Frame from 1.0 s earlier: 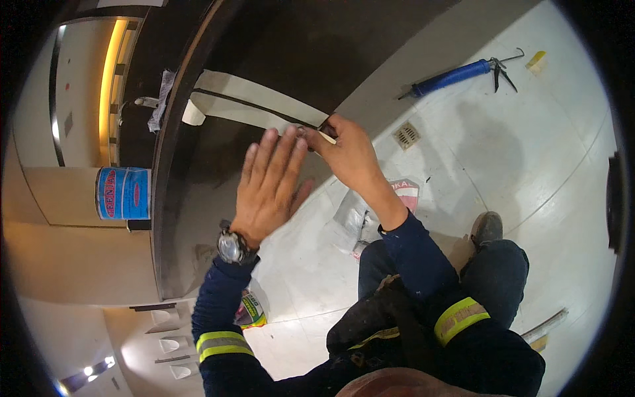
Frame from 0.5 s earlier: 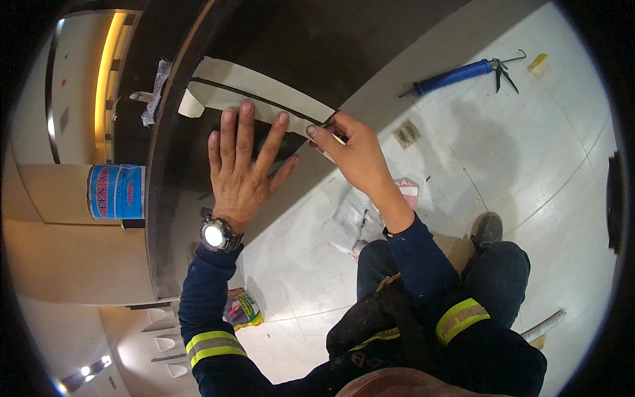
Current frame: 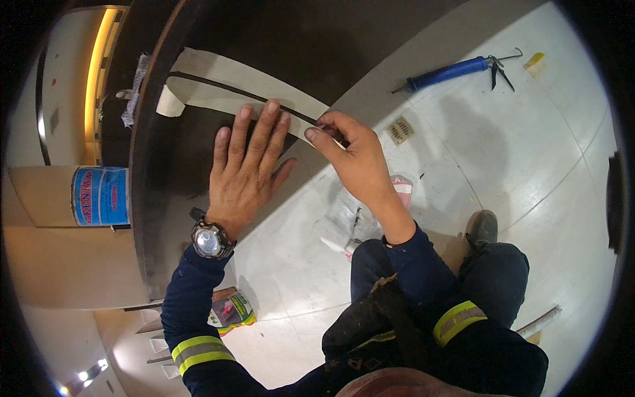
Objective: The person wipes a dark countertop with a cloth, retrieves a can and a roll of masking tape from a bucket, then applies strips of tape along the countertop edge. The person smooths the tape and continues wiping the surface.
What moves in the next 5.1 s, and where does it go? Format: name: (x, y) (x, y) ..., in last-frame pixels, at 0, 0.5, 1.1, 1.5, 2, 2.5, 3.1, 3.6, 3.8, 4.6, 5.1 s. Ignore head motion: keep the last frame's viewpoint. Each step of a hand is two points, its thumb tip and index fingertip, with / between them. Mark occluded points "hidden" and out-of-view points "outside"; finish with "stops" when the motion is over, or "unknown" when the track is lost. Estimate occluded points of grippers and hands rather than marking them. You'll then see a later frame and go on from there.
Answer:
masking tape roll with loose strip: (238, 103) (231, 94) (224, 95) (293, 113) (289, 111) (303, 137) (366, 27) outside hidden hidden hidden
small blue-white cloth: (135, 89) (135, 89) (135, 89) (135, 89) (135, 89) (135, 89) (135, 89) (99, 89) (98, 113) (284, 110) (267, 86)
left hand: (290, 161)/(290, 116) (299, 158)/(304, 117) (312, 128)/(289, 93) (301, 129)/(270, 100) (265, 121)/(243, 95) (264, 160)/(255, 144) (126, 104)/(115, 86) (106, 117)/(105, 105) (96, 128)/(99, 110) (121, 162)/(122, 148) (118, 165)/(122, 147)
right hand: (312, 132)/(316, 129) (314, 128)/(316, 120) (320, 129)/(324, 115) (323, 126)/(322, 120) (326, 135)/(328, 135) (344, 151)/(344, 148) outside unknown

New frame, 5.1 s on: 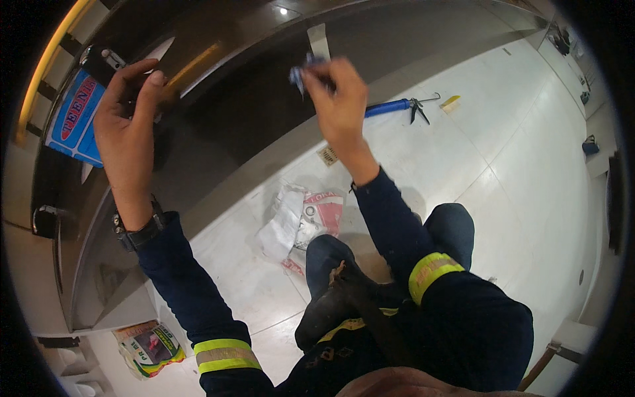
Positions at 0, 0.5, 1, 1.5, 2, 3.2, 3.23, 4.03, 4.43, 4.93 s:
small blue-white cloth: (303, 75) (300, 47) (304, 45) (308, 64) (299, 46) (283, 62) (281, 57) (218, 109) (211, 114) (205, 136)
left hand: (162, 73)/(158, 66) (165, 73)/(161, 65) (155, 73)/(155, 66) (157, 75)/(154, 65) (156, 74)/(154, 64) (157, 71)/(158, 63) (155, 71)/(156, 64) (149, 68)/(154, 62) stops
right hand: (308, 80)/(315, 79) (307, 39)/(323, 41) (308, 41)/(319, 44) (308, 59)/(319, 65) (303, 47)/(317, 49) (293, 68)/(307, 69) (290, 65)/(304, 67) (230, 114)/(244, 110) (224, 123)/(237, 118) (218, 140)/(227, 136)

